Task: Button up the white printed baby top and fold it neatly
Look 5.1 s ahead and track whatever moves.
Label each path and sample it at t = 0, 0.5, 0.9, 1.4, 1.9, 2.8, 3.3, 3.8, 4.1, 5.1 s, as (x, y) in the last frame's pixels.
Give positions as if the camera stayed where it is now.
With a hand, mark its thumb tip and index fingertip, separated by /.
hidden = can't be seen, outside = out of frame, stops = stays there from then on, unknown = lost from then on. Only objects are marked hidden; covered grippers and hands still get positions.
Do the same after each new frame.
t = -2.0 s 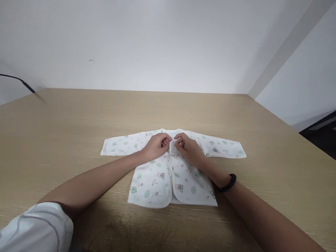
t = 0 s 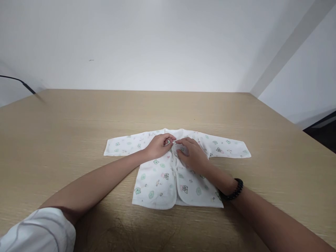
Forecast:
left hand: (171, 144)/(176, 143) (170, 146)/(174, 145) (172, 146)/(173, 149) (170, 146)/(175, 147) (170, 146)/(176, 145) (170, 159)/(173, 158) (171, 158)/(171, 160) (173, 157)/(170, 161) (173, 158)/(170, 160) (171, 159)/(171, 158)
right hand: (180, 150)/(175, 144) (180, 151)/(177, 147) (180, 150)/(175, 149) (179, 151)/(176, 150) (180, 151)/(176, 140) (181, 157)/(181, 160) (180, 159)/(177, 161) (179, 159)/(178, 160) (179, 159)/(179, 160) (179, 155)/(180, 159)

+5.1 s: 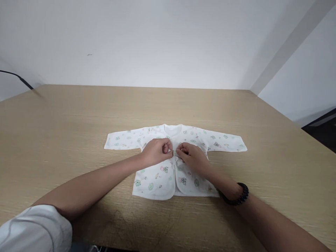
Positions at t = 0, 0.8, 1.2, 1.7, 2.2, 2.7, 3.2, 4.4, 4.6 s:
left hand: (170, 154)/(170, 153) (168, 158)/(169, 159) (172, 168)/(172, 167) (172, 170)/(173, 169) (171, 168)/(171, 168) (174, 170)/(172, 168) (173, 164)/(170, 170) (174, 169)/(172, 169) (173, 168)/(173, 169)
right hand: (179, 151)/(179, 155) (176, 164)/(188, 169) (183, 167)/(187, 170) (184, 173)/(183, 176) (182, 172)/(180, 173) (181, 171)/(179, 173) (182, 172)/(179, 173) (177, 191)/(194, 180) (183, 200)/(192, 195)

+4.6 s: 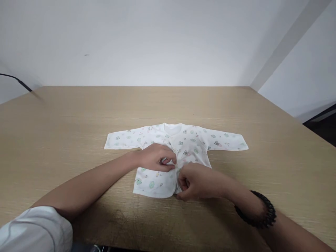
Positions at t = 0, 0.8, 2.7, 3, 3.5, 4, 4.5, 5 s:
white printed baby top: (177, 157) (177, 158) (172, 124) (169, 142) (170, 145) (175, 152) stops
left hand: (173, 167)/(173, 168) (172, 164)/(174, 163) (119, 118)/(129, 123) (117, 148)/(121, 154) (121, 148)/(120, 142) (113, 151)/(114, 141) (126, 130)/(124, 124) (155, 134)/(162, 128)
right hand: (183, 199)/(193, 193) (180, 202)/(188, 200) (225, 135)/(211, 130) (221, 158)/(216, 164) (219, 149)/(225, 149) (241, 148)/(236, 144) (208, 150)/(188, 137) (189, 151)/(188, 158)

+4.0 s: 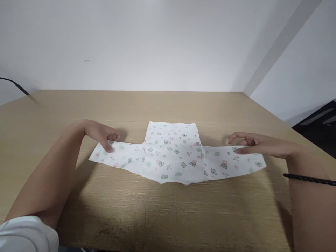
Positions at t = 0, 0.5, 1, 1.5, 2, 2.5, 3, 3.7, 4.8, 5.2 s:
white printed baby top: (173, 153) (173, 153) (173, 153) (173, 152) (173, 152) (174, 152) (174, 152) (173, 151) (173, 145) (173, 148)
left hand: (112, 153)/(113, 143) (125, 132)/(123, 127) (154, 135)/(160, 130) (157, 144)/(156, 140) (165, 155)/(167, 144) (176, 171)/(185, 152) (162, 153)/(170, 143) (150, 172)/(154, 175) (146, 161)/(156, 150) (145, 156)/(157, 149)
right hand: (236, 149)/(231, 145) (205, 150)/(186, 138) (186, 152)/(185, 159) (180, 157)/(178, 148) (184, 148)/(184, 144) (184, 147)/(186, 136) (182, 148)/(185, 135) (202, 187)/(198, 175) (199, 157)/(195, 158) (199, 160)/(188, 149)

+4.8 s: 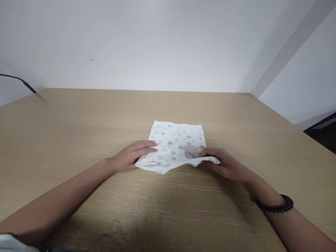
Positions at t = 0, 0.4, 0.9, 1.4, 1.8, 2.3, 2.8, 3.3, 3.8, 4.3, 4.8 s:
left hand: (148, 165)/(159, 153) (148, 159)/(160, 152) (146, 160)/(155, 157) (147, 160)/(152, 157) (151, 140)/(149, 146) (150, 146)/(151, 137) (150, 142)/(146, 127) (154, 149)/(152, 133) (156, 160)/(156, 142) (165, 184)/(178, 165) unknown
right hand: (204, 162)/(200, 163) (203, 164)/(192, 153) (203, 165)/(191, 153) (205, 161)/(195, 158) (199, 142)/(203, 152) (198, 145)/(197, 135) (200, 147)/(193, 142) (192, 153)/(197, 138) (187, 160)/(192, 143) (199, 152)/(197, 149) (199, 154)/(191, 144)

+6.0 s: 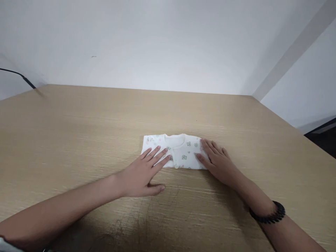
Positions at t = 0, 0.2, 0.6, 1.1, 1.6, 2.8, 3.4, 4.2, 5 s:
white printed baby top: (175, 152) (175, 152) (175, 153) (175, 154) (176, 166) (175, 166) (175, 167) (173, 168) outside
left hand: (165, 189)/(172, 158) (165, 190)/(171, 159) (165, 189)/(171, 157) (165, 189)/(174, 161) (167, 173)/(169, 149) (147, 144)/(147, 134) (150, 149)/(146, 149) (158, 166)/(164, 146) outside
right hand: (198, 156)/(201, 140) (199, 157)/(203, 141) (186, 168)/(182, 147) (180, 180)/(177, 157) (182, 171)/(179, 153) (205, 154)/(208, 146) (204, 154)/(207, 156) (189, 173)/(183, 155) outside

